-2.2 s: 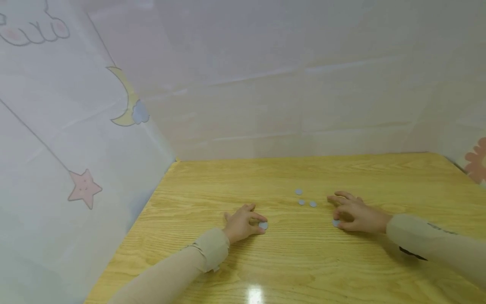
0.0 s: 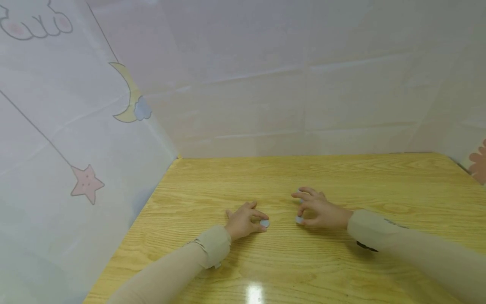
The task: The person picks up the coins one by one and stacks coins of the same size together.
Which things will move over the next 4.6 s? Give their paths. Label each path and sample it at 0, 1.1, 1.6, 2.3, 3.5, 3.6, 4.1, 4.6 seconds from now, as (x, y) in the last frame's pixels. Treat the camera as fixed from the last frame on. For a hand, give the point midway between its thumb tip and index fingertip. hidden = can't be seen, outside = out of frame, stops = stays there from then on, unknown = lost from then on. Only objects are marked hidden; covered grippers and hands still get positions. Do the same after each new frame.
large silver coin: (299, 220) (288, 223) stops
right hand: (305, 223) (294, 228) (292, 228) (299, 223) (310, 223) (311, 222) (311, 219) (312, 208)

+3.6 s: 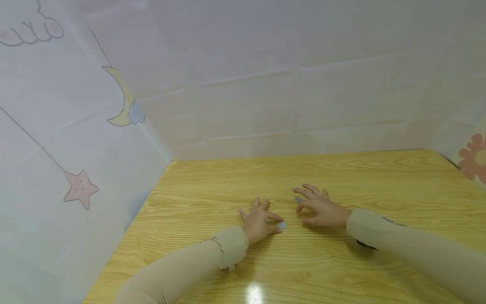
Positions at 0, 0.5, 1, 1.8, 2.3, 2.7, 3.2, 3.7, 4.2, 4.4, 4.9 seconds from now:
right hand: (306, 221) (305, 218) (306, 207) (306, 196) (305, 192) (304, 192) (303, 193) stops

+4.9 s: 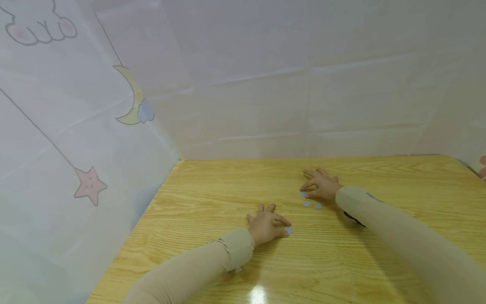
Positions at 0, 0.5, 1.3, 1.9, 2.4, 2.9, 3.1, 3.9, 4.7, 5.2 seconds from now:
large silver coin: (304, 193) (305, 194) (306, 192) (307, 196) (307, 198) (306, 202) (305, 205) (303, 212) (300, 223) (297, 228)
right hand: (308, 196) (310, 197) (311, 195) (314, 198) (313, 201) (312, 206) (312, 207) (311, 216) (305, 227) (303, 233)

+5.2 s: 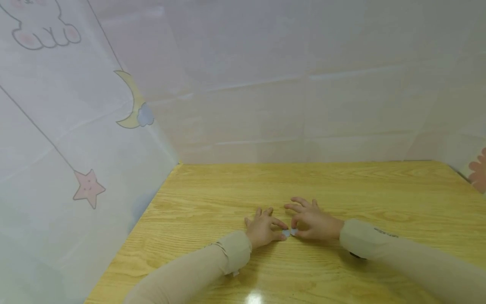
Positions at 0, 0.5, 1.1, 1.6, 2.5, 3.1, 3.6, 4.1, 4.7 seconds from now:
right hand: (300, 236) (295, 239) (297, 238) (295, 236) (298, 235) (309, 229) (316, 213) (320, 212) (320, 212)

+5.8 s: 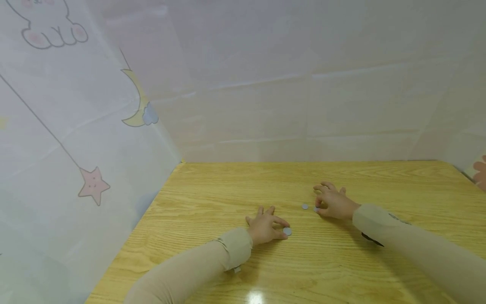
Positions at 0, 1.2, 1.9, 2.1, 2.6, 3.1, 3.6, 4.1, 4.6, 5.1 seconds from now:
small silver coin: (317, 209) (315, 215) (313, 220) (313, 221) (311, 223) (309, 227) (308, 231) stops
right hand: (322, 212) (322, 218) (320, 224) (320, 224) (317, 228) (316, 231) (314, 234) (313, 238) (313, 234) (319, 230)

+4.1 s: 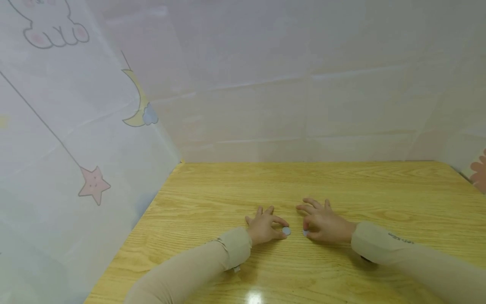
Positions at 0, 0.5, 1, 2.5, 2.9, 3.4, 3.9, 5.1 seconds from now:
left hand: (293, 233) (296, 233) (312, 235) stops
right hand: (312, 238) (312, 233) (319, 229) (312, 208) (309, 208) (309, 208) (309, 209) (317, 215)

